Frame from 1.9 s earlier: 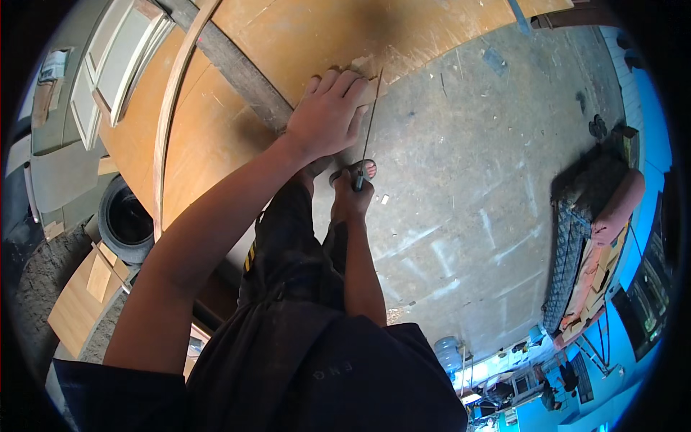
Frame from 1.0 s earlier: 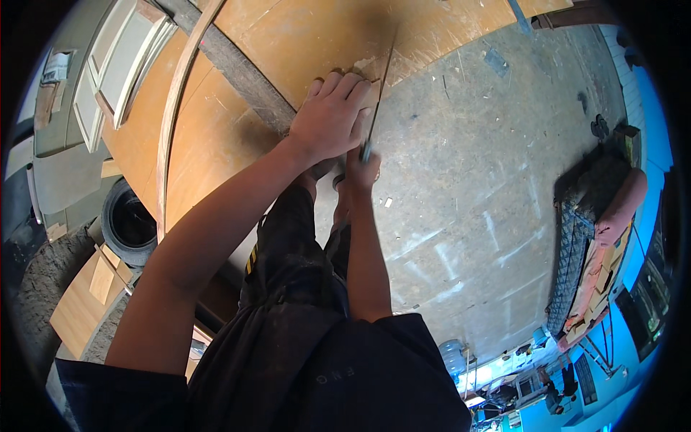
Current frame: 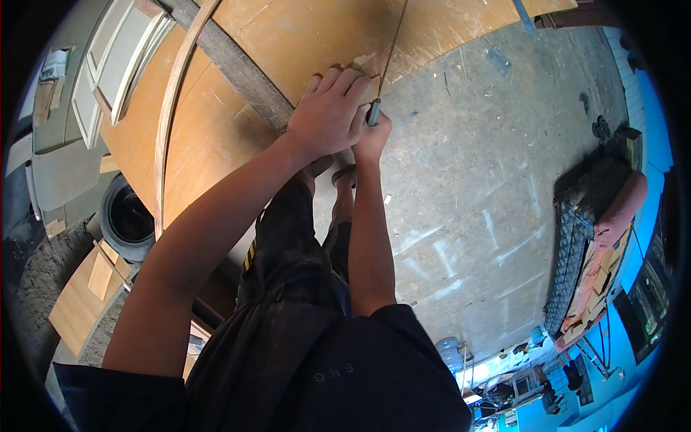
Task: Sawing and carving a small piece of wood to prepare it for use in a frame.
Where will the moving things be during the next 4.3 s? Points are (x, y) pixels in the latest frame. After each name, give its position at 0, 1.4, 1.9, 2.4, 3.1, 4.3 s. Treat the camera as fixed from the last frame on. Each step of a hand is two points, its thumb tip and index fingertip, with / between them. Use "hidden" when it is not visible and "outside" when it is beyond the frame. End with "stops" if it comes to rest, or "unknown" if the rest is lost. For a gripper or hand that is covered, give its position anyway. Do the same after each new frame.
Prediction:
hand saw with grey handle: (382, 79) (376, 136) (378, 131) (380, 165) (478, 127) outside
short flat wood piece: (348, 108) (359, 112) (358, 112) (352, 108) (360, 94) (344, 138)
left hand: (364, 108)/(367, 81) (367, 109)/(372, 82) (372, 110)/(377, 85) (367, 108)/(373, 81) (388, 101)/(387, 63) (371, 177)/(375, 144)
right hand: (357, 105)/(356, 118) (351, 158)/(349, 169) (356, 159)/(353, 168) (366, 205)/(366, 224) (421, 184)/(401, 211) (419, 100)/(401, 121)

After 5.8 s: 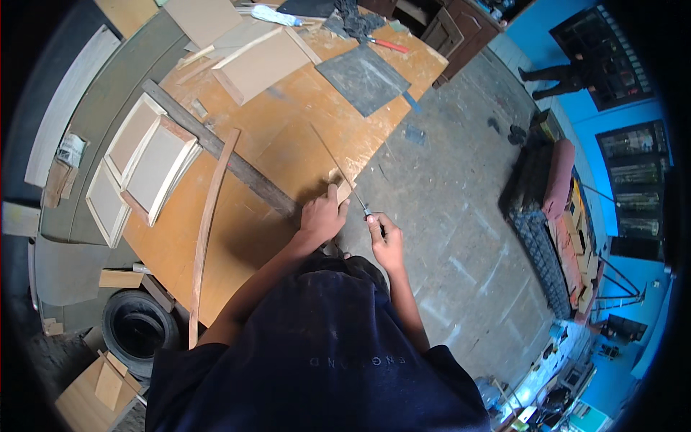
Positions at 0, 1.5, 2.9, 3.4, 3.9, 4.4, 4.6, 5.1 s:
hand saw with grey handle: (350, 184) (341, 219) (344, 197) (339, 194) (342, 217) (345, 231) (337, 197) (353, 219)
right hand: (367, 219)/(369, 219) (347, 248)/(340, 259) (337, 230)/(335, 241) (337, 227)/(338, 240) (341, 244)/(341, 259) (343, 260)/(346, 273) (334, 233)/(336, 247) (349, 246)/(349, 262)

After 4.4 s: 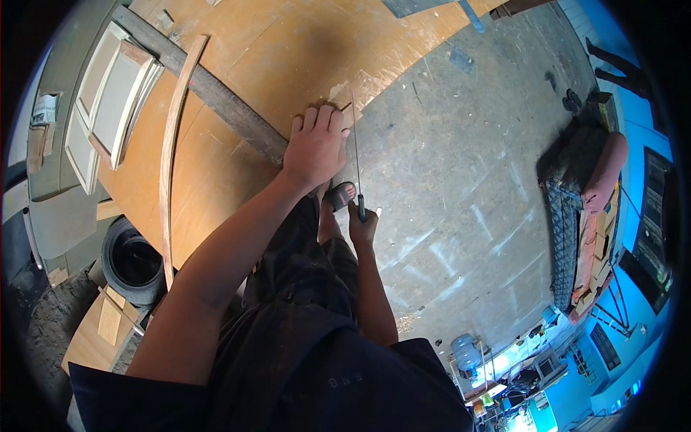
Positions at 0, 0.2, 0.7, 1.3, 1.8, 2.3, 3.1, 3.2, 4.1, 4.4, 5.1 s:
hand saw with grey handle: (357, 162) (352, 119) (370, 149) (357, 163) (357, 168) (359, 174) (359, 131) (356, 150) (360, 129) (364, 190) (360, 165)
right hand: (349, 198)/(350, 215) (341, 165)/(342, 182) (358, 183)/(356, 203) (348, 209)/(347, 225) (349, 207)/(348, 225) (351, 215)/(352, 236) (350, 179)/(351, 203) (348, 196)/(349, 220) (352, 177)/(353, 198) (355, 226)/(355, 244) (349, 208)/(352, 229)

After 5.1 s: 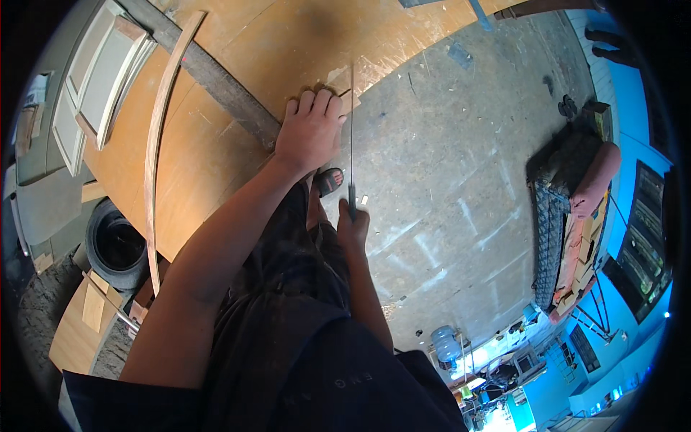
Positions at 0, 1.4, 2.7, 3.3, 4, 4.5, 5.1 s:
hand saw with grey handle: (352, 151) (355, 132) (353, 102) (353, 147) (352, 118) (354, 89) (352, 97)
right hand: (339, 194)/(341, 216) (342, 178)/(345, 203) (354, 136)/(346, 144) (348, 187)/(343, 191) (346, 149)/(341, 159) (331, 126)/(334, 134) (331, 128)/(332, 138)

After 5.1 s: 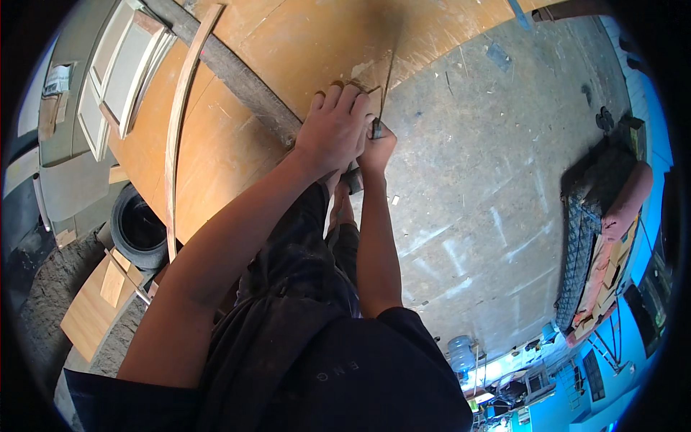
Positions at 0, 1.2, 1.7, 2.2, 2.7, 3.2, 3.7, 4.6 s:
hand saw with grey handle: (384, 95) (388, 84) (378, 122) (382, 121) (375, 143) (374, 155) (389, 93) (375, 152)
right hand: (361, 126)/(362, 137) (362, 109)/(366, 123) (352, 144)/(352, 152) (358, 141)/(358, 149) (355, 173)/(357, 190) (358, 201)/(359, 215) (361, 122)/(367, 136) (349, 197)/(352, 206)

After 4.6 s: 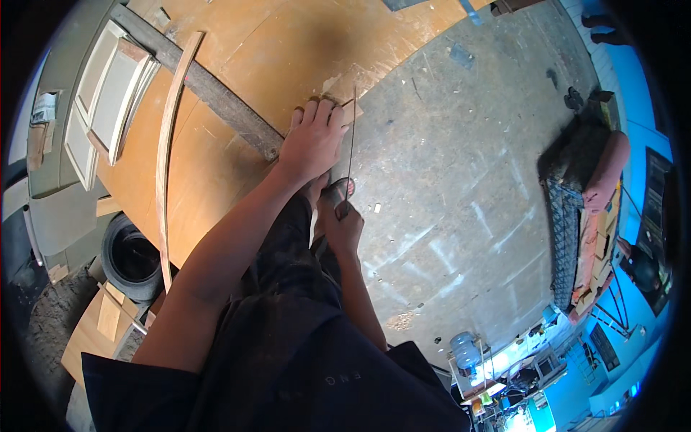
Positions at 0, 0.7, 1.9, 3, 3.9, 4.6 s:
hand saw with grey handle: (351, 160) (451, 69) hidden (341, 19) (378, 68) (389, 82)
short flat wood piece: (328, 130) (335, 94) (455, 5) (337, 86) (346, 132) (349, 97)
left hand: (341, 130)/(336, 115) (353, 92)/(345, 64) (499, 41)/outside (379, 56)/(349, 53) (384, 89)/(375, 91) (366, 83)/(356, 77)
right hand: (331, 204)/(335, 213) (417, 112)/(411, 121) outside (411, 68)/(386, 82) (424, 122)/(423, 113) (413, 124)/(419, 121)

